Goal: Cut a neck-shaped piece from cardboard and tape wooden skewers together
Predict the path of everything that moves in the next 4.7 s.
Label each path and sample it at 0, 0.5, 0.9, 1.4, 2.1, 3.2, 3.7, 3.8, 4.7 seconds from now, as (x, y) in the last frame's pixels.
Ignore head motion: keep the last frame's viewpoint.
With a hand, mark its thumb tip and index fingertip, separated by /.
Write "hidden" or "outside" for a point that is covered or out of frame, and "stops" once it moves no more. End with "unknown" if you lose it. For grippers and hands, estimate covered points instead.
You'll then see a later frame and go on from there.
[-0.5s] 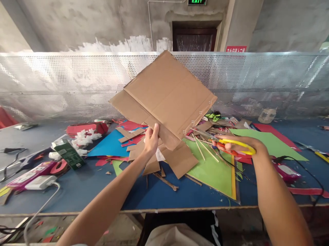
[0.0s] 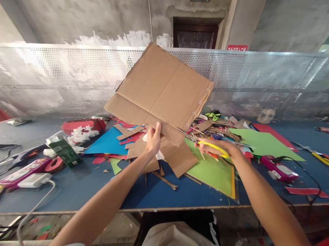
large cardboard sheet: (161, 92) (159, 96) (161, 98) (162, 97) (164, 95) (174, 88) (178, 95) (178, 96) (172, 99)
scissors with yellow and orange handles: (205, 145) (198, 145) (195, 147) (192, 146) stops
left hand: (158, 123)/(161, 127) (157, 122)/(157, 128) (155, 122)/(157, 126) (157, 122)/(159, 128) (160, 124)/(163, 126) (144, 115)/(144, 116) (149, 116)/(149, 116) stops
right hand: (197, 150)/(194, 151) (189, 145)/(194, 150) (184, 146)/(192, 152) (183, 147)/(190, 152) (181, 148)/(189, 150) (183, 147)/(188, 145) (183, 144)/(189, 142) stops

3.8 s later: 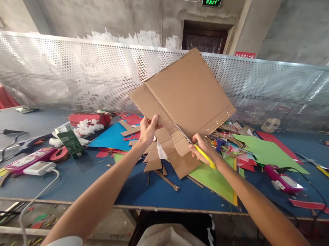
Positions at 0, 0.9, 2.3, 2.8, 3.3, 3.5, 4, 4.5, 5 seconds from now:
large cardboard sheet: (187, 98) (182, 100) (190, 91) (191, 96) (197, 94) (199, 98) (199, 106) (203, 106) (214, 103)
left hand: (157, 115)/(157, 115) (159, 115)/(156, 113) (155, 114)/(155, 112) (157, 114)/(156, 113) (162, 116)/(162, 115) (162, 116)/(161, 116) (165, 118)/(164, 117) (168, 119)/(168, 118) (168, 118)/(167, 118)
right hand: (188, 146)/(194, 145) (187, 145)/(193, 144) (188, 149)/(194, 151) (190, 153)/(192, 150) (186, 147)/(192, 148) (184, 148)/(192, 150) (189, 146)/(194, 152) (195, 152)/(193, 153) (182, 147)/(190, 149)

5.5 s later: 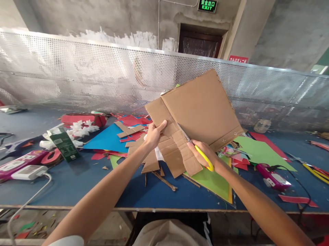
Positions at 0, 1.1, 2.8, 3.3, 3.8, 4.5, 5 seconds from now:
large cardboard sheet: (200, 114) (211, 109) (214, 115) (222, 113) (211, 117) (218, 121) (208, 124)
scissors with yellow and orange handles: (196, 147) (190, 145) (194, 136) (194, 139) (193, 135) (196, 136) (196, 135)
left hand: (166, 120)/(166, 119) (163, 116)/(163, 116) (171, 116)/(170, 116) (172, 115)/(170, 117) (171, 115)/(171, 115) (177, 118)/(174, 120) (177, 118)/(176, 119)
right hand: (187, 143)/(190, 151) (181, 147)/(188, 149) (185, 133)/(192, 143) (186, 135)/(189, 143) (184, 130)/(186, 139) (186, 132)/(193, 142) (189, 134)/(194, 142)

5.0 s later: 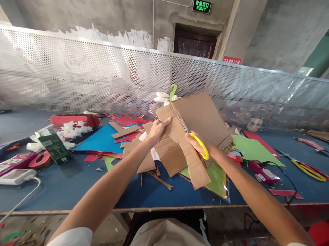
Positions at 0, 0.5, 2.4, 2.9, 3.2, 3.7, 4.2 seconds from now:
long cardboard strip: hidden hidden (147, 160) (141, 155) (142, 155) (142, 157) (148, 158)
scissors with yellow and orange handles: (191, 135) (185, 128) (186, 133) (205, 149) (224, 131) (221, 131) (216, 131)
left hand: (173, 118)/(172, 119) (171, 118)/(170, 120) (157, 123)/(158, 124) (151, 121)/(153, 120) (150, 119)/(153, 122) (149, 121)/(152, 120) (152, 123)/(154, 109)
right hand: (184, 134)/(189, 141) (175, 126)/(183, 135) (178, 123)/(182, 134) (200, 138)/(199, 149) (216, 124)/(215, 132) (212, 130)/(219, 129) (209, 130)/(212, 127)

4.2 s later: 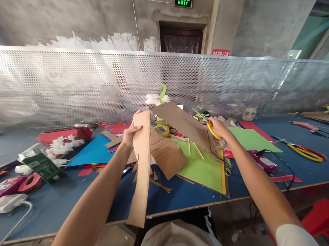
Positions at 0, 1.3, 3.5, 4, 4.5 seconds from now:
large cardboard sheet: (186, 124) (193, 125) (113, 134) (113, 140) (113, 140)
long cardboard strip: (142, 164) (135, 173) (122, 166) (119, 173) (115, 181)
scissors with yellow and orange handles: (210, 126) (152, 114) (147, 133) (166, 135) (194, 145)
left hand: (142, 127)/(143, 113) (146, 131)/(148, 126) (127, 124)/(129, 127) unknown
right hand: (203, 126)/(206, 123) (149, 117)/(151, 112) (140, 134)/(145, 130) (156, 137)/(162, 134) (193, 147)/(194, 144)

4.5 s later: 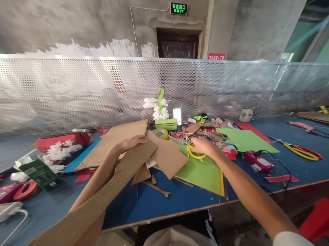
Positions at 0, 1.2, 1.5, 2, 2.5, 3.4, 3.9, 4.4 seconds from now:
long cardboard strip: (113, 186) (129, 193) (163, 170) (171, 152) (146, 159) (134, 134) (130, 137) (122, 143)
scissors with yellow and orange handles: (191, 147) (195, 150) (195, 150) (195, 150) (195, 150) (195, 150) (195, 151) (183, 148)
left hand: (146, 140)/(145, 135) (149, 143)/(148, 143) (150, 127)/(148, 130) (161, 132)/(158, 130) unknown
right hand: (192, 149)/(192, 146) (179, 156)/(176, 149) (177, 146)/(175, 149) (172, 152)/(178, 155) (184, 132)/(186, 132) (184, 139)/(186, 139) (193, 149)/(195, 145) (176, 146)/(182, 143)

